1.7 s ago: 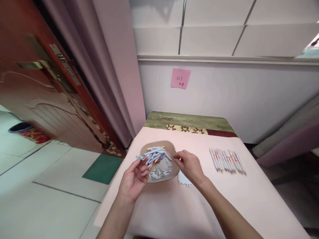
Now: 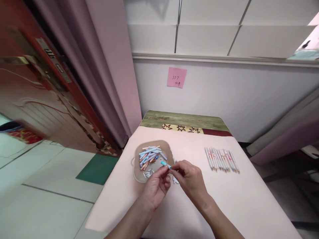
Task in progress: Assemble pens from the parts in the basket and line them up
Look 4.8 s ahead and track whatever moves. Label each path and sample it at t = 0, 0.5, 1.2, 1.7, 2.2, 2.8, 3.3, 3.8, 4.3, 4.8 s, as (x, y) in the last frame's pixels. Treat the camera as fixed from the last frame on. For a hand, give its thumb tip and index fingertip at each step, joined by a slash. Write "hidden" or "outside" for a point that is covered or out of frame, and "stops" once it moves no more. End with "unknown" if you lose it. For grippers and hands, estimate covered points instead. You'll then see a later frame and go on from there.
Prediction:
teal pen top section: (165, 165) (157, 156) (161, 157) (141, 157) (157, 167) (143, 168) (124, 167) (129, 164) (153, 154) (163, 154)
white pen refill: hidden hidden (185, 173) (192, 157) (175, 169) (155, 167) (133, 163) (138, 160) (166, 156) (177, 158)
light blue pen barrel: hidden hidden hidden hidden hidden hidden hidden (154, 151) (192, 163) (202, 166)
left hand: (168, 166)/(166, 167) (159, 158)/(159, 157) (163, 157)/(162, 156) (145, 159)/(146, 157) (159, 168)/(160, 167) (147, 169)/(148, 166) (123, 171)/(124, 166) (129, 167)/(130, 162) (157, 156)/(158, 153) (169, 156)/(170, 154)
right hand: (172, 170)/(172, 171) (192, 161)/(192, 165) (188, 174)/(188, 181) (187, 162)/(190, 165) (170, 171)/(171, 169) (170, 167)/(169, 161) (153, 155)/(152, 156) (153, 151)/(152, 150) (187, 163)/(186, 159) (197, 165)/(195, 162)

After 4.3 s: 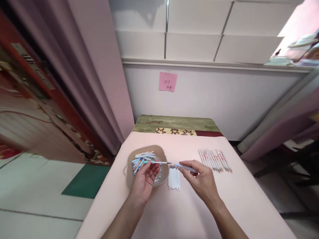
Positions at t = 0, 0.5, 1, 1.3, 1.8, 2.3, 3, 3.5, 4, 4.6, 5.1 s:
teal pen top section: (147, 162) (157, 161) (159, 160) (158, 161) (159, 163) (161, 162) (169, 164) (167, 164) (167, 164) (170, 163) (166, 164)
white pen refill: (160, 163) (171, 164) (174, 164) (172, 164) (170, 166) (172, 167) hidden hidden hidden hidden hidden
light blue pen barrel: (186, 168) (196, 170) (198, 172) (198, 173) (193, 174) (192, 175) (189, 175) (186, 175) (181, 174) (187, 177) (182, 179)
left hand: (151, 163)/(152, 160) (163, 162)/(164, 160) (164, 162)/(165, 160) (163, 162)/(164, 161) (166, 164)/(166, 164) (168, 164)/(167, 164) (177, 166)/(177, 166) (176, 166)/(175, 166) (175, 167)/(175, 167) (178, 169)/(177, 169) (177, 171)/(176, 172)
right hand: (182, 168)/(180, 165) (191, 170)/(189, 166) (196, 173)/(193, 170) (196, 173)/(193, 169) (194, 175)/(190, 171) (193, 177)/(190, 173) (189, 175)/(189, 177) (188, 178)/(190, 174) (189, 178)/(189, 184) (189, 180)/(189, 181) (184, 183)/(187, 186)

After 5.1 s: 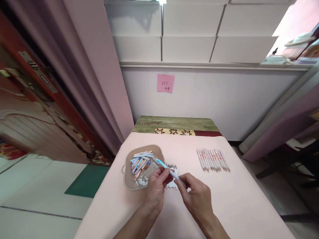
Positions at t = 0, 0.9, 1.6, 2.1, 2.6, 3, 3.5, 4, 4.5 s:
teal pen top section: (160, 163) (171, 169) (178, 166) (171, 170) (171, 170) (172, 171) (188, 172) (230, 177) (231, 178)
light blue pen barrel: (175, 177) (178, 189) (185, 188) (181, 192) (182, 193) (182, 192) (196, 188) (238, 192) (238, 193)
small blue pen topper: hidden hidden hidden (167, 161) (167, 162) (170, 164) (186, 166) (229, 172) (230, 174)
right hand: (177, 181)/(180, 183) (176, 186)/(174, 190) (186, 184)/(182, 188) (179, 190)/(177, 193) (180, 192)/(178, 195) (181, 193)/(179, 193) (202, 194)/(200, 192) (244, 196)/(241, 195) (235, 198)/(236, 196)

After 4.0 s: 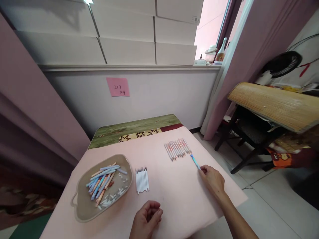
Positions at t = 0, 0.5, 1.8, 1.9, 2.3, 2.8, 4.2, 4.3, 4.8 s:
light blue pen barrel: (200, 170) (199, 171) (202, 177) stops
blue pen top section: hidden hidden (74, 202) (76, 211) (118, 219) (122, 215) (122, 223) (123, 223) (130, 224)
left hand: (163, 209)/(160, 209) (147, 220)/(146, 219) (72, 207)/(75, 208) (79, 217)/(85, 217) (118, 228)/(123, 224) (122, 223)/(124, 219) (121, 233)/(122, 226) (121, 233)/(123, 226) (122, 233)/(125, 224)
right hand: (202, 171)/(201, 171) (195, 176)/(197, 174) (150, 212)/(151, 211) (149, 212)/(150, 212) (141, 211)/(141, 211) (143, 211)/(143, 212) (112, 188)/(113, 189) (115, 186)/(115, 188) (116, 192)/(116, 193)

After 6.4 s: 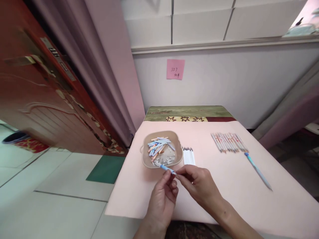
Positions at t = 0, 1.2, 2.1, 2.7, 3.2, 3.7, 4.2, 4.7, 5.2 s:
blue pen top section: (166, 169) (149, 163) (173, 167) (183, 171) (175, 169) (165, 166) (163, 168) (140, 166) (128, 166)
white pen refill: hidden hidden hidden hidden (194, 158) (192, 156) (180, 168) (153, 164) (140, 160)
left hand: (170, 172)/(171, 172) (150, 164)/(151, 162) (176, 170)/(176, 169) (186, 173)/(185, 174) (178, 172)/(178, 172) (168, 168)/(169, 165) (167, 170)/(169, 168) (145, 167)/(144, 164) (131, 167)/(131, 162)
right hand: (178, 175)/(175, 177) (164, 150)/(165, 149) (184, 174)/(180, 175) (199, 164)/(200, 169) (193, 157)/(196, 161) (192, 156)/(190, 155) (177, 170)/(175, 167) (173, 149)/(171, 147) (165, 139)/(164, 141)

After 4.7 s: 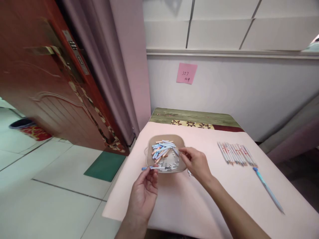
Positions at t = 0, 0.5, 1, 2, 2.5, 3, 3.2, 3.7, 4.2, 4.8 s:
blue pen top section: (146, 169) (133, 166) (134, 166) (169, 167) (182, 168) (192, 173) (193, 174) (193, 173) (189, 170) (191, 171)
white pen refill: (159, 168) (146, 162) (148, 163) (186, 171) (197, 174) hidden hidden hidden hidden hidden
light blue pen barrel: hidden (164, 141) (166, 136) (224, 182) (231, 188) (224, 190) (222, 191) (216, 188) (214, 185) (213, 187)
left hand: (150, 171)/(150, 167) (136, 168)/(136, 164) (139, 167)/(138, 164) (174, 170)/(175, 166) (190, 172)/(192, 170) (204, 179)/(202, 176) (204, 179)/(202, 176) (208, 180)/(205, 178) (205, 177)/(201, 175) (204, 178)/(201, 178)
right hand: (181, 155)/(178, 152) (171, 142)/(170, 144) (169, 140)/(169, 139) (224, 184)/(221, 181) (232, 190)/(228, 186) (228, 194)/(227, 192) (226, 194)/(225, 192) (222, 190)/(218, 193) (220, 190)/(218, 189) (217, 193)/(217, 194)

